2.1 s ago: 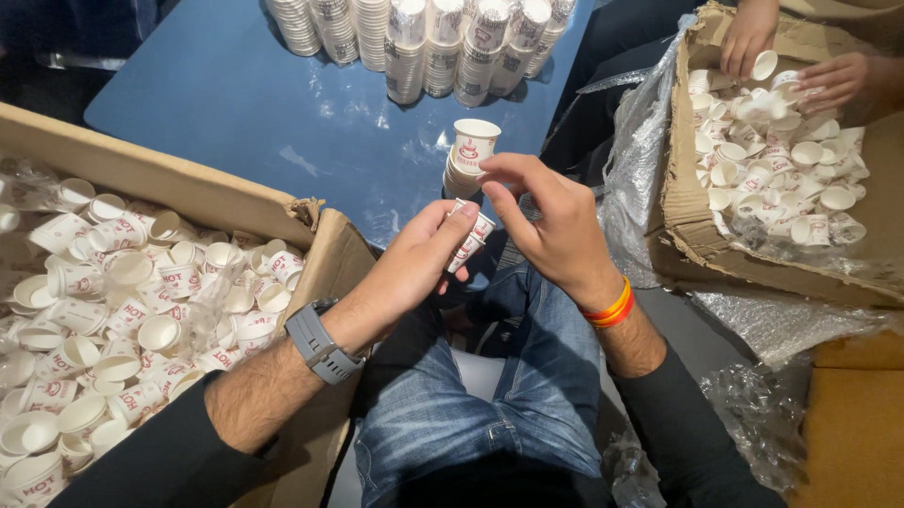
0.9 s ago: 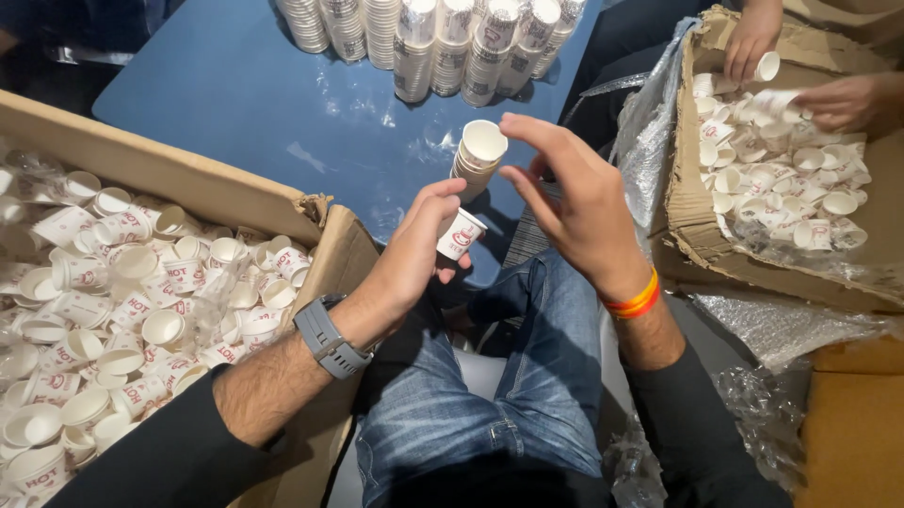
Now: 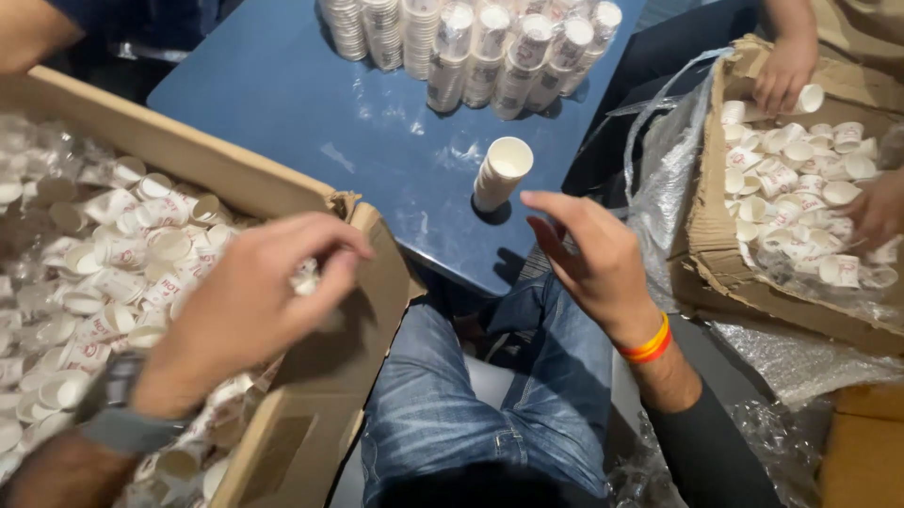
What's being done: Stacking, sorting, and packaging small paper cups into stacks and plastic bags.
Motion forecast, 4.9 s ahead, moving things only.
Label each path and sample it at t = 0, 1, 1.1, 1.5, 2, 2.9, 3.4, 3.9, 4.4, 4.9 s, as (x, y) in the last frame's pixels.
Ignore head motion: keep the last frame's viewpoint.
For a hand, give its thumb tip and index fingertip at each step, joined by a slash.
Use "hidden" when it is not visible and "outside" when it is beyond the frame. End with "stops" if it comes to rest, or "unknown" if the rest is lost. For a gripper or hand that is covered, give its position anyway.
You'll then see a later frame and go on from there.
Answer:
white paper cup with red print: hidden hidden hidden (502, 219) (524, 93) (515, 152) (523, 149) stops
small bunch of paper cups: hidden hidden hidden hidden hidden hidden hidden hidden (88, 211) (329, 203)
left hand: (350, 262)/(362, 249) (95, 256)/(101, 233) (108, 215)/(71, 194) (492, 232)/(492, 197) (554, 119)/(601, 65) (516, 191)/(562, 135) (152, 285)/(135, 260) (102, 271)/(74, 257) (97, 236)/(59, 221) (328, 234)/(319, 175)
right hand: (528, 231)/(526, 197) (489, 306)/(481, 292) (493, 303)/(487, 287) (505, 241)/(533, 166) (554, 157)/(577, 98) (489, 193)/(514, 151) (494, 182)/(512, 151) (495, 173)/(513, 148) (494, 189)/(514, 154) (540, 223)/(599, 178)

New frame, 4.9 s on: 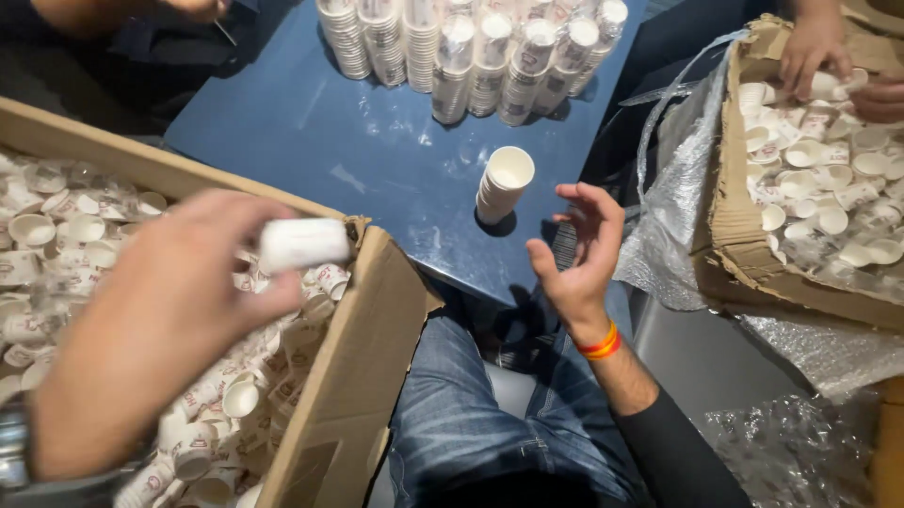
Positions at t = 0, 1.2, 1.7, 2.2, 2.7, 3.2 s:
small bunch of paper cups: (304, 244) (518, 249) (528, 232) (517, 239) (522, 226) (523, 132)
left hand: (306, 276)/(291, 216) (522, 279)/(513, 226) (538, 255)/(519, 194) (518, 265)/(518, 184) (530, 262)/(499, 212) (544, 158)/(547, 104)
right hand: (529, 237)/(586, 184) (513, 193)/(543, 126) (555, 256)/(553, 193) (520, 133)/(534, 97) (552, 183)/(571, 138) (546, 268)/(556, 247)

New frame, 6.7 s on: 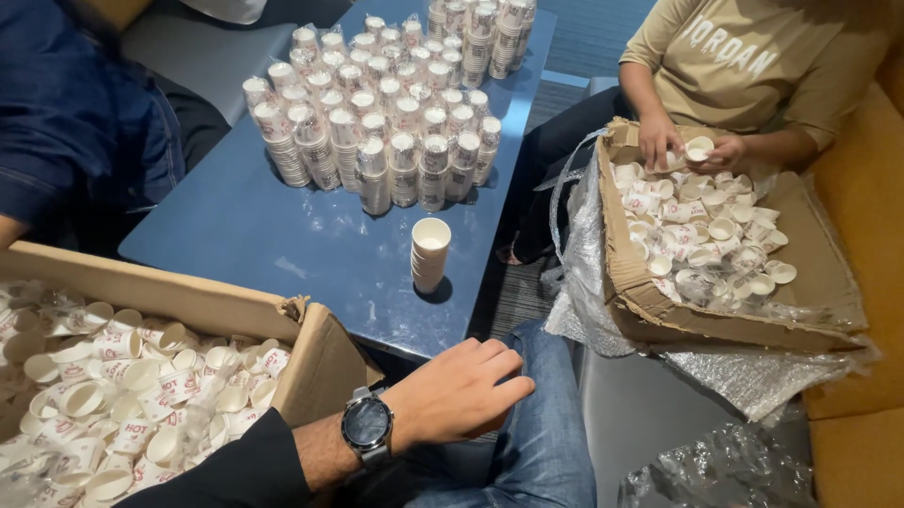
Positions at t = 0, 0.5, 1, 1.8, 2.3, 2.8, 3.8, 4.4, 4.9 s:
clear plastic sleeve: hidden hidden hidden (90, 388) (428, 368) (449, 377) (449, 380) (462, 476) (473, 420)
left hand: (504, 408)/(519, 390) (449, 374)/(444, 359) (100, 401)/(84, 392) (101, 401)/(97, 371) (398, 348)/(421, 325) (433, 337)/(412, 347) (467, 423)/(486, 351) (478, 470)/(481, 444) (492, 441)/(496, 375)

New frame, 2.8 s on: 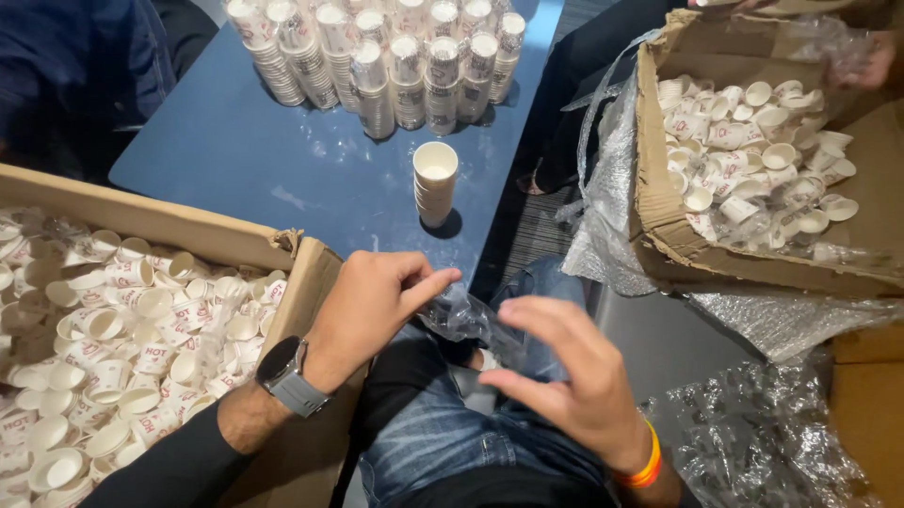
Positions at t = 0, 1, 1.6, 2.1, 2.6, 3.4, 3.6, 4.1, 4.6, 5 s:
tall stack of paper cups: (434, 183) (434, 183) (434, 183) (434, 183) (443, 191) (488, 190) (469, 235) (447, 260) (442, 271) (456, 299)
clear plastic sleeve: (469, 319) (472, 325) (492, 450) (500, 373) (439, 262) (444, 278) (442, 282) (446, 283) (444, 275) (457, 292)
left hand: (452, 275)/(428, 284) (489, 372)/(514, 295) (505, 440)/(512, 415) (518, 397)/(528, 326) (483, 280)/(451, 220) (488, 286)/(460, 224) (489, 291)/(462, 229) (488, 294)/(464, 235) (486, 292)/(458, 231) (495, 314)/(448, 206)
right hand: (487, 370)/(508, 307) (512, 370)/(484, 339) unknown

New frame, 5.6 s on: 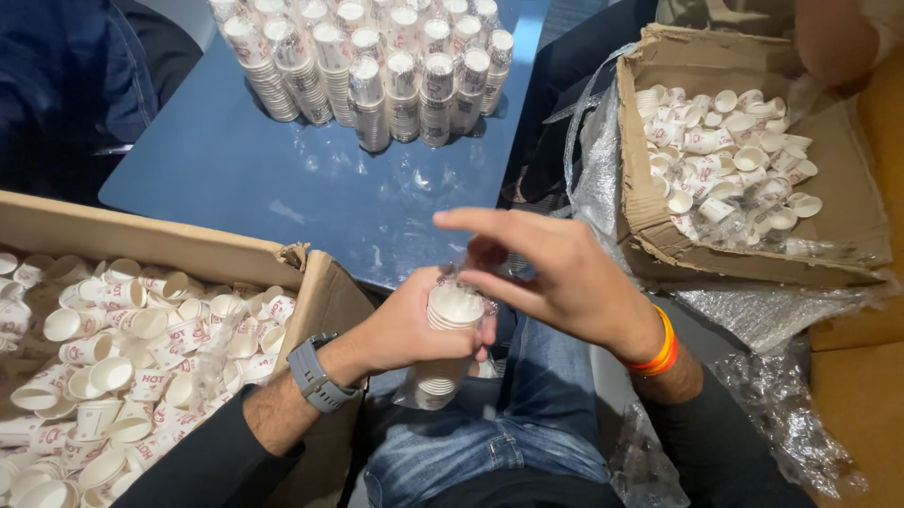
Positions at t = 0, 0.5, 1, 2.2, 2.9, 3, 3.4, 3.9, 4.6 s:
tall stack of paper cups: (448, 339) (474, 344) (454, 291) (357, 172) (328, 116) stops
clear plastic sleeve: (448, 339) (480, 346) (454, 292) (357, 172) (328, 116) stops
left hand: (482, 336)/(492, 305) (491, 382)/(515, 291) (469, 291)/(460, 218) (370, 178)/(331, 142) (312, 154)/(274, 96) (297, 188)/(284, 149) (108, 418)/(106, 381) (99, 380)/(96, 342) (209, 319)/(185, 267)
right hand: (470, 286)/(455, 249) (513, 344)/(493, 332) (471, 303)/(452, 277) (374, 221)/(389, 165) (393, 213)/(390, 185) (395, 213)/(389, 190) (378, 220)/(375, 214) (372, 216)/(370, 212) (353, 271)/(351, 236)

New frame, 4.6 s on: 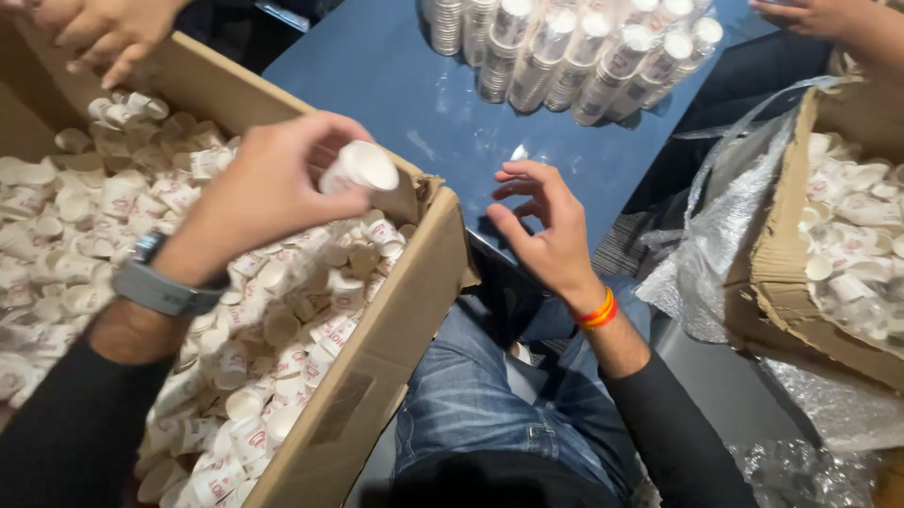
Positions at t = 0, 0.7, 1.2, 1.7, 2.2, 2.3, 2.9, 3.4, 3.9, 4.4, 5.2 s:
small bunch of paper cups: (359, 171) (602, 176) (579, 193) (571, 193) (563, 202) stops
small bunch of paper cups: hidden hidden hidden hidden hidden hidden hidden (420, 374) (491, 289) (615, 184) (564, 194)
white paper cup with red print: hidden hidden hidden hidden hidden hidden hidden (459, 372) (587, 195) (564, 205) (564, 205)
left hand: (367, 197)/(360, 142) (565, 232)/(566, 193) (556, 241)/(554, 169) (557, 226)/(552, 172) (197, 186)/(194, 172) (131, 236)/(129, 221) (146, 261)/(127, 249) (424, 415)/(431, 350) (495, 320)/(504, 263) (623, 206)/(637, 171) (159, 248)/(146, 223)
right hand: (500, 204)/(512, 170) (627, 198)/(635, 183) (592, 215)/(597, 202) (578, 216)/(587, 200) (574, 281)/(579, 259) (576, 305)/(578, 283) (534, 316)/(533, 298) (444, 405)/(455, 357) (604, 215)/(618, 198) (630, 252)/(665, 218) (622, 275)/(637, 253)

